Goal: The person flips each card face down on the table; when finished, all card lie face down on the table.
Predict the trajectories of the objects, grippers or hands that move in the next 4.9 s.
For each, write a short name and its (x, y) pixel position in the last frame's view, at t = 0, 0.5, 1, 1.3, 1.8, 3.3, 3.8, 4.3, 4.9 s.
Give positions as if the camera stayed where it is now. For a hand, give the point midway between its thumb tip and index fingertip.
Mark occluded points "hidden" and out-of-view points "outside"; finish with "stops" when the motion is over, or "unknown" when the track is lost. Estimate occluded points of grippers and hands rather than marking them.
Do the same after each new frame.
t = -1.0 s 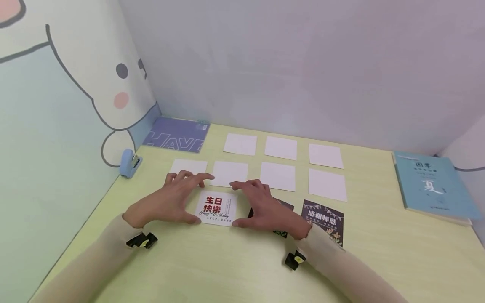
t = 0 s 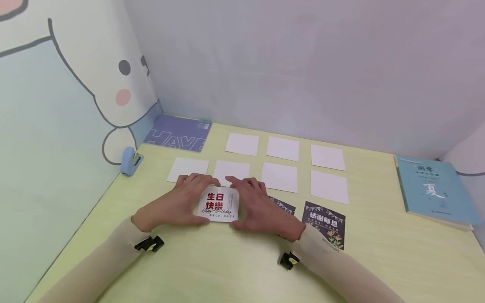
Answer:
white birthday card with red lettering: (219, 204) (219, 202) (227, 197) (226, 195) (219, 202) (222, 205) stops
black floral greeting card with white back: (272, 215) (272, 215) (272, 215) (272, 215) (272, 215) (272, 215) (273, 214) (273, 208) (276, 203)
left hand: (213, 206) (224, 207) (225, 201) (217, 202) (209, 204) (251, 207) (271, 212) (270, 206) (282, 204)
right hand: (227, 204) (232, 202) (235, 201) (235, 200) (233, 203) (274, 206) (279, 215) (284, 207) (287, 199)

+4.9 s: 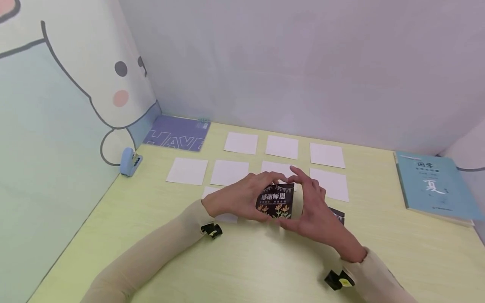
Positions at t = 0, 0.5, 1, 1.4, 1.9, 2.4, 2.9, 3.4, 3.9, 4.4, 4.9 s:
black floral greeting card with white back: (323, 223) (323, 223) (323, 223) (323, 223) (323, 223) (323, 223) (324, 221) (323, 222) (323, 219) (329, 215) (329, 209)
left hand: (281, 202) (278, 196) (272, 203) (267, 207) (272, 207) (294, 214) (314, 222) (316, 223) (315, 219) (327, 217) (334, 213)
right hand: (285, 197) (287, 194) (283, 207) (280, 213) (284, 208) (308, 214) (328, 223) (331, 227) (333, 226) (339, 221) (344, 208)

